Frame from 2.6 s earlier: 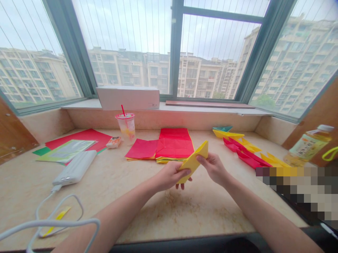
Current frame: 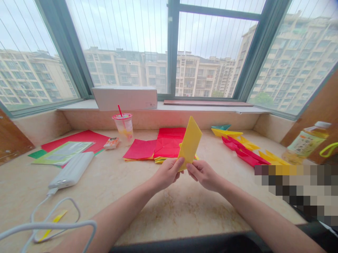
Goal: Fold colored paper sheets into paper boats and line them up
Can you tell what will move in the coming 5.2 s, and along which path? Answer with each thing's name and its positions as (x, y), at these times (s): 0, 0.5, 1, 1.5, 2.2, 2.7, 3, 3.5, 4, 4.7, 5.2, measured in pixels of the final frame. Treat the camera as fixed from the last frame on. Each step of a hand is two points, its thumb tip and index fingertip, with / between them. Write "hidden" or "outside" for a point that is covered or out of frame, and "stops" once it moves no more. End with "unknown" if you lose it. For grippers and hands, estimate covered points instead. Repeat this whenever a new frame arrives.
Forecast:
yellow paper boat: (190, 143) (194, 153) (195, 154) (188, 151) (186, 153) (182, 153) (183, 152) (178, 144) (201, 136) (194, 126) (198, 127)
left hand: (183, 158)/(183, 173) (187, 165)/(181, 173) (185, 167)/(179, 175) (176, 154)/(176, 158) (176, 154)/(175, 149) (187, 163)/(187, 158) (184, 158)/(184, 155) (179, 151)/(179, 150) (176, 158)/(175, 164) stops
right hand: (187, 165)/(193, 177) (201, 152)/(196, 162) (210, 146)/(202, 154) (207, 145)/(204, 135) (194, 158)/(190, 155) (188, 162)/(186, 161) (190, 159)/(187, 154) (191, 163)/(185, 158) (211, 146)/(208, 144) (201, 132)/(201, 128) unknown

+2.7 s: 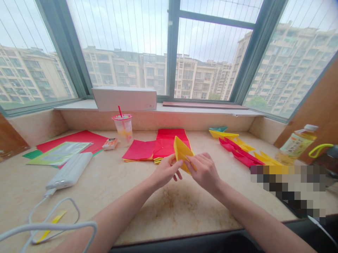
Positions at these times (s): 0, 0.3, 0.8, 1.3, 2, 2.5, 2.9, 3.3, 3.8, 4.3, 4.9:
yellow paper boat: (183, 153) (184, 152) (179, 144) (201, 137) (193, 126) (197, 128) (201, 129) stops
creased red paper sheet: (167, 141) (167, 141) (167, 141) (167, 141) (167, 141) (167, 141) (167, 141) (167, 141) (171, 145) (180, 140) (173, 145)
left hand: (186, 163)/(186, 159) (184, 158)/(183, 155) (179, 151)/(178, 151) (175, 159)/(175, 164) (175, 161)/(175, 165) (175, 160)/(175, 166) (175, 161)/(174, 167) (169, 158)/(169, 162) (165, 160)/(164, 160) (153, 143)/(152, 150) (148, 137)/(154, 147)
right hand: (187, 162)/(185, 161) (189, 160)/(187, 154) (190, 163)/(185, 158) (209, 147)/(206, 145) (199, 133)/(199, 129) unknown

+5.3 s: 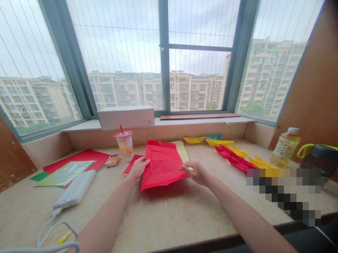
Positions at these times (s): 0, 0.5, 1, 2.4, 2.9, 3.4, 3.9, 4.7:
creased red paper sheet: (163, 164) (173, 166) (174, 167) (176, 166) (177, 163) (186, 148) (174, 150) (168, 165)
left hand: (153, 160)/(152, 158) (160, 160)/(159, 154) (161, 161)/(162, 156) (161, 160)/(162, 154) (161, 160)/(161, 154) (158, 161)/(167, 167) (151, 152)/(151, 151) (158, 155)/(160, 155)
right hand: (182, 168)/(180, 172) (192, 153)/(190, 151) (190, 156)/(191, 152) (189, 158)/(187, 151) (192, 155)/(188, 151) (202, 148)/(202, 145) (191, 154)/(190, 148) (182, 174)/(174, 160)

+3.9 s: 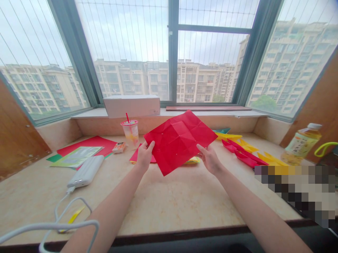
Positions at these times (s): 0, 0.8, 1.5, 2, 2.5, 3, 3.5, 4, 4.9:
creased red paper sheet: (179, 141) (173, 155) (176, 155) (184, 153) (183, 160) (179, 153) (183, 149) (182, 147) (187, 154)
left hand: (156, 141)/(157, 141) (164, 144)/(165, 145) (167, 147)/(168, 141) (173, 152)/(177, 147) (176, 154)/(177, 153) (172, 150)/(172, 147) (179, 157)/(182, 158) (177, 154)/(172, 159) (171, 153)/(174, 146)
right hand: (198, 145)/(196, 139) (187, 164)/(179, 150) (187, 154)/(189, 141) (194, 149)/(192, 146) (195, 149)/(191, 145) (197, 144)/(189, 150) (196, 145)/(191, 149) (196, 145)/(192, 151) (197, 146)/(199, 155)

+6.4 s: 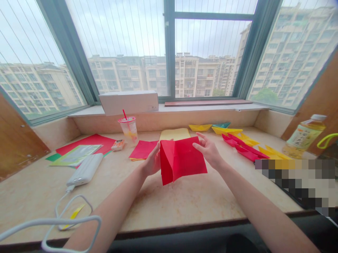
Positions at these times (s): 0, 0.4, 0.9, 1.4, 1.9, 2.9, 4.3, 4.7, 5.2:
creased red paper sheet: (181, 159) (180, 159) (177, 157) (180, 159) (177, 163) (179, 148) (183, 145) (182, 146) (179, 142)
left hand: (160, 142)/(174, 144) (157, 141)/(174, 142) (162, 141)/(169, 136) (160, 142)/(179, 141) (180, 158)/(179, 140) (177, 150)/(172, 135) (182, 152)/(181, 153) (181, 151)/(181, 155) (178, 149)/(179, 147)
right hand: (193, 145)/(194, 135) (190, 149)/(187, 145) (187, 155)/(181, 148) (187, 156)/(179, 148) (188, 153)/(182, 144) (188, 146)/(196, 131) (190, 148)/(190, 136) (189, 149)/(189, 141) (186, 151)/(188, 149)

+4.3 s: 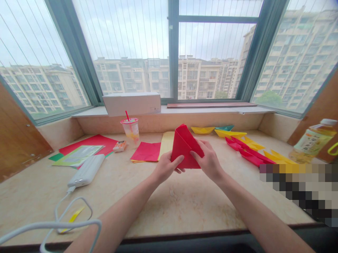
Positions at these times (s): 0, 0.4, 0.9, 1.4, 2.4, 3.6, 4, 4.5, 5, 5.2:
left hand: (184, 155)/(183, 156) (183, 154)/(183, 158) (181, 152)/(182, 149) (183, 156)/(184, 154) (184, 157)/(187, 155) (185, 158)/(187, 156) (185, 157)/(186, 156) (182, 154)/(182, 152) (179, 152)/(179, 150) (180, 152)/(180, 150)
right hand: (193, 151)/(192, 139) (192, 152)/(192, 144) (189, 154)/(191, 152) (189, 154)/(191, 154) (191, 152)/(192, 151) (190, 152)/(194, 149) (191, 152)/(192, 151) (191, 156)/(182, 149) (190, 154)/(190, 151) (192, 154)/(188, 154)

